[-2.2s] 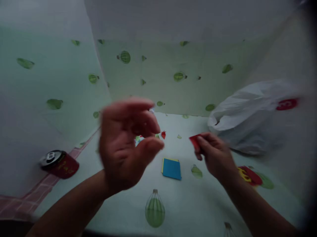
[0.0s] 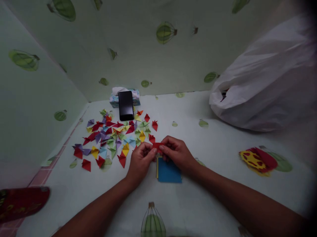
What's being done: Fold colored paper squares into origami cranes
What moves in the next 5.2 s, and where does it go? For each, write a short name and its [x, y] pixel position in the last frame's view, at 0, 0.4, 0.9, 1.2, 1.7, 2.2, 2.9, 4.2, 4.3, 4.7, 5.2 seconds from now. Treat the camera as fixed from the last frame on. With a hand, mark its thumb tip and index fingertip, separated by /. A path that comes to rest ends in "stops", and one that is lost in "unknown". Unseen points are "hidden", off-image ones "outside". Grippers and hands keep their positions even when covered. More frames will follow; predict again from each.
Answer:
red origami paper: [158, 147] [157, 148] [158, 148] [158, 148] [159, 146] [158, 145] [156, 149] [158, 150] [155, 146] [156, 153] [174, 168]
left hand: [157, 149]/[154, 152] [157, 148]/[152, 145] [158, 148]/[155, 148] [158, 149]/[155, 148] [158, 149]/[156, 144] [156, 147]/[155, 144] [156, 146]/[155, 147] [158, 149]/[154, 149] [156, 148]/[152, 148] [161, 155]/[157, 152] [171, 164]/[172, 164]
right hand: [158, 147]/[162, 150] [158, 146]/[161, 146] [159, 147]/[159, 143] [158, 149]/[159, 148] [161, 143]/[160, 144] [159, 147]/[160, 145] [158, 147]/[160, 147] [160, 145]/[163, 148] [163, 142]/[166, 144] [159, 153]/[162, 155] [181, 163]/[176, 164]

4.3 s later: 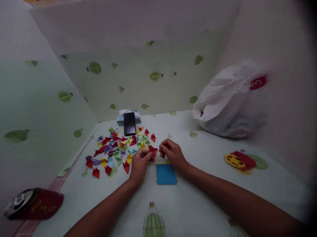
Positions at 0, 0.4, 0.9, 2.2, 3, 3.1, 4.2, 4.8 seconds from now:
red origami paper: [153, 151] [153, 155] [167, 166] [169, 167] [167, 167] [167, 167] [168, 163] [169, 164]
left hand: [153, 152]/[151, 153] [156, 156]/[154, 155] [164, 162]/[166, 164] [167, 165]/[167, 165] [165, 164]/[166, 165] [165, 163]/[166, 164] [167, 168]/[167, 167] [168, 168]/[171, 166]
right hand: [158, 147]/[161, 150] [155, 155]/[158, 157] [171, 160]/[169, 164] [172, 164]/[172, 166] [171, 168]/[170, 171] [171, 167]/[171, 170] [170, 168]/[170, 166] [173, 163]/[175, 166]

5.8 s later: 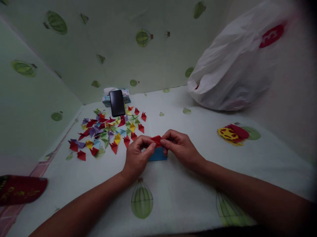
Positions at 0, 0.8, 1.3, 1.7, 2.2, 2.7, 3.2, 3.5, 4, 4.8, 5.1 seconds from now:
left hand: [155, 143]/[154, 146] [153, 142]/[150, 144] [153, 143]/[151, 145] [154, 144]/[153, 146] [157, 143]/[149, 139] [156, 144]/[148, 140] [158, 144]/[152, 137] [159, 145]/[155, 142] stops
right hand: [160, 140]/[163, 144] [160, 140]/[161, 143] [159, 145]/[161, 139] [158, 145]/[162, 139] [160, 144]/[164, 137] [160, 146]/[164, 139] [160, 146]/[164, 139] [161, 143]/[163, 134] [160, 142]/[162, 138] [159, 143]/[161, 141] [159, 144]/[161, 143]

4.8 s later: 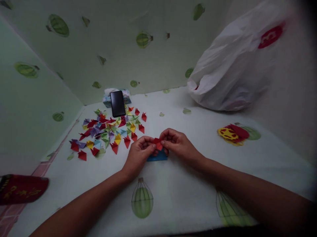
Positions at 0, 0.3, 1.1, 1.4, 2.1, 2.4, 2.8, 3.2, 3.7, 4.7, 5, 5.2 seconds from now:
right hand: [159, 143]/[161, 141] [159, 144]/[161, 142] [161, 144]/[161, 146] [162, 143]/[157, 147] [161, 141]/[159, 139] [161, 139]/[161, 141] [159, 142]/[161, 144] [159, 143]/[160, 146] stops

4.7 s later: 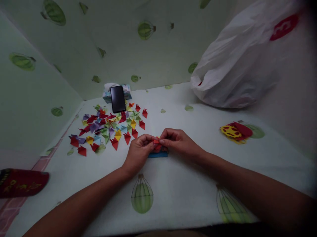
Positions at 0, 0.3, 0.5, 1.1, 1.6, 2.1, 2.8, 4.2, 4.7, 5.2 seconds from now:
left hand: [161, 142]/[158, 141] [160, 141]/[158, 141] [159, 139]/[159, 139] [158, 137]/[156, 140] [158, 138]/[156, 141] [155, 136]/[158, 139] [157, 138]/[154, 139] stops

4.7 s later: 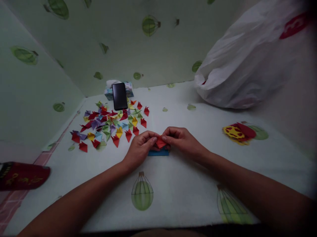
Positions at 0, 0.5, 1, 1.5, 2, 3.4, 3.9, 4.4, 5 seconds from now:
left hand: [160, 138]/[160, 138] [160, 138]/[160, 139] [162, 139]/[160, 140] [163, 143]/[161, 136] [161, 140]/[158, 137] [159, 136]/[154, 129] [155, 134]/[156, 129] [158, 138]/[158, 140] [161, 139]/[157, 142]

